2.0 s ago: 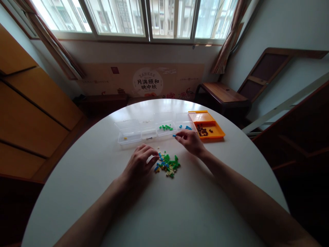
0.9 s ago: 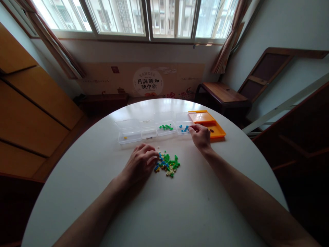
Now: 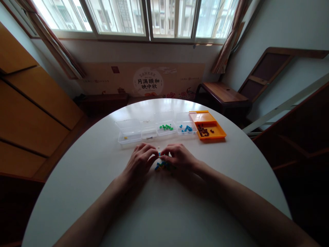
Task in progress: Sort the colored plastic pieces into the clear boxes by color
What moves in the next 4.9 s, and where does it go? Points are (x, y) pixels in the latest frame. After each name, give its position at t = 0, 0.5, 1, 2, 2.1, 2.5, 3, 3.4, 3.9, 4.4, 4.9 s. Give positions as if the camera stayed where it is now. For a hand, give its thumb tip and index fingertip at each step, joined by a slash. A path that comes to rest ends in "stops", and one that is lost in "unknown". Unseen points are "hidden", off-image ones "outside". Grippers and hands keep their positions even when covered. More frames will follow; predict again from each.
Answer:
small white plastic piece: (159, 148) (159, 148) (152, 126) (152, 136) (150, 126) hidden hidden hidden hidden hidden hidden
small white plastic piece: hidden hidden (157, 149) hidden hidden hidden (157, 152) (157, 152) (154, 152) (145, 128) hidden
left hand: (157, 155)/(157, 157) (156, 154)/(157, 152) (153, 153)/(154, 154) (151, 153)/(152, 155) (151, 152)/(152, 154) (154, 155)/(158, 151) (154, 155)/(155, 154) (157, 154)/(155, 154) (154, 151)/(153, 153) (144, 128)/(144, 129) (146, 138)/(146, 139)
right hand: (162, 157)/(160, 158) (162, 153)/(162, 155) (152, 125)/(151, 127) (153, 135)/(152, 137) (151, 127)/(149, 127) (165, 137)/(163, 137) (161, 152)/(157, 153) (160, 152)/(159, 153) (165, 146)/(164, 147) (164, 147)/(163, 148) (165, 156)/(161, 154)

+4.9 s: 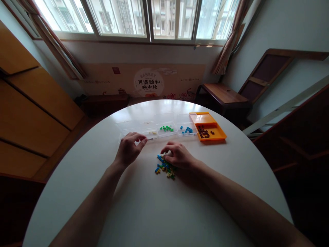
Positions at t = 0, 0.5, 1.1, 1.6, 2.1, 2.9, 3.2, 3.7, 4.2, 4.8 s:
small white plastic piece: hidden (161, 154) (161, 147) (145, 133) hidden hidden hidden hidden hidden hidden
small white plastic piece: hidden hidden hidden hidden (161, 157) (161, 148) (160, 146) (145, 134) hidden hidden
left hand: (146, 139)/(146, 141) (151, 142)/(152, 143) (162, 149)/(159, 149) (145, 132)/(144, 135) (152, 141)/(152, 144) (163, 151)/(160, 151) (160, 147)/(157, 149) (144, 133)/(144, 137) (147, 137)/(147, 140) (148, 138)/(148, 141)
right hand: (166, 157)/(161, 155) (162, 155)/(160, 156) (162, 147)/(161, 148) (162, 148)/(160, 149) (164, 158)/(159, 157) (162, 147)/(161, 148) (164, 146)/(161, 145) (164, 148)/(161, 147) (163, 156)/(158, 156) (164, 154)/(161, 156)

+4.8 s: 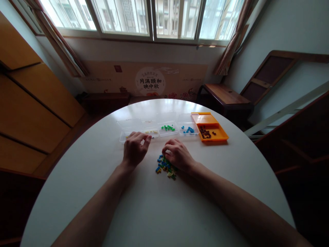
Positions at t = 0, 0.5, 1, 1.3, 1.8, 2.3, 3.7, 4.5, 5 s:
small white plastic piece: (163, 153) (163, 150) (165, 144) (152, 131) hidden hidden hidden hidden hidden
small white plastic piece: hidden hidden hidden hidden hidden (161, 159) (164, 144) (148, 132) hidden
left hand: (150, 137)/(150, 140) (154, 140)/(154, 142) (164, 146)/(162, 148) (152, 132)/(151, 131) (146, 133)/(146, 134) (148, 134)/(149, 136) (163, 146)/(163, 148) (147, 133)/(147, 132) (149, 135)/(149, 135)
right hand: (165, 153)/(163, 155) (164, 150)/(163, 151) (165, 145)/(164, 147) (165, 146)/(163, 146) (167, 159)/(161, 158) (163, 160)/(159, 161) (165, 145)/(165, 147) (162, 157)/(157, 156) (162, 160)/(159, 161)

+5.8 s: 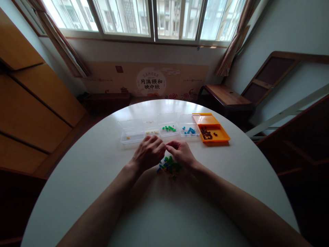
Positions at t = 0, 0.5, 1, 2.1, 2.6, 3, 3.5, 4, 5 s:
small white plastic piece: (166, 146) (150, 133) hidden hidden hidden hidden hidden hidden hidden
small blue plastic piece: hidden (164, 154) (164, 154) (164, 154) (164, 154) (164, 152) (164, 153) (169, 144) hidden
left hand: (164, 147)/(162, 151) (151, 134)/(147, 134) (156, 143)/(155, 145) (160, 155)/(161, 159) (162, 153)/(162, 156) (162, 149)/(162, 152) (162, 153)/(163, 154) stops
right hand: (166, 146)/(164, 147) (166, 146)/(165, 147) (167, 151)/(162, 148) (167, 152)/(165, 152) (167, 151)/(165, 151) (165, 152)/(164, 153) (167, 153)/(164, 153) (171, 145)/(170, 146) (179, 137)/(177, 137)

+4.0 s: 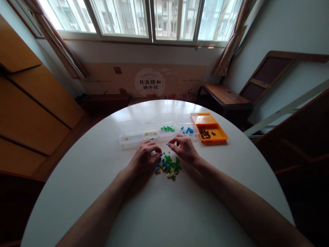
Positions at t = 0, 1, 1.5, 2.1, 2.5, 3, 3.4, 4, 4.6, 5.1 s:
small blue plastic piece: hidden (162, 157) (165, 150) (188, 127) hidden hidden hidden hidden hidden hidden
small blue plastic piece: hidden hidden hidden (160, 159) (160, 159) (161, 156) (164, 147) (180, 130) hidden hidden
small blue plastic piece: hidden hidden hidden hidden hidden hidden hidden (163, 158) (162, 158) (165, 150)
right hand: (170, 144)/(168, 145) (177, 137)/(175, 137) (167, 151)/(164, 152) (189, 127)/(187, 125) (184, 132)/(181, 131) (175, 139)/(173, 139) (166, 148)/(163, 150) (182, 132)/(179, 131) (188, 129)/(186, 126) (167, 149)/(166, 151)

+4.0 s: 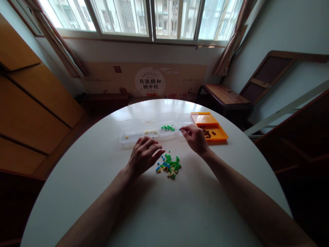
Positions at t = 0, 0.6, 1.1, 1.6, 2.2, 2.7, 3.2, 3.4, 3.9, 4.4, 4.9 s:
small blue plastic piece: (162, 157) (162, 157) (165, 149) (178, 132) hidden hidden hidden hidden hidden hidden hidden
small blue plastic piece: hidden hidden hidden hidden (163, 159) (165, 152) (166, 148) (183, 128) hidden hidden hidden
small blue plastic piece: hidden hidden hidden hidden hidden (158, 163) (158, 163) (158, 163) (158, 162) (159, 161) (165, 149)
left hand: (163, 151)/(161, 150) (159, 156)/(162, 158) (163, 150)/(164, 151) (166, 152)/(163, 153) (162, 159)/(164, 159) (164, 151)/(164, 152) (165, 152)/(164, 149) (166, 152)/(164, 149) (161, 156)/(166, 154) (157, 159)/(158, 162) (164, 150)/(164, 151)
right hand: (182, 131)/(179, 131) (188, 128)/(186, 125) (167, 148)/(166, 151) (179, 133)/(177, 134) (185, 129)/(183, 129) (169, 146)/(166, 148) (167, 149)/(165, 151) (183, 130)/(181, 128) (186, 129)/(184, 126) (181, 134)/(178, 133) (165, 151)/(164, 154)

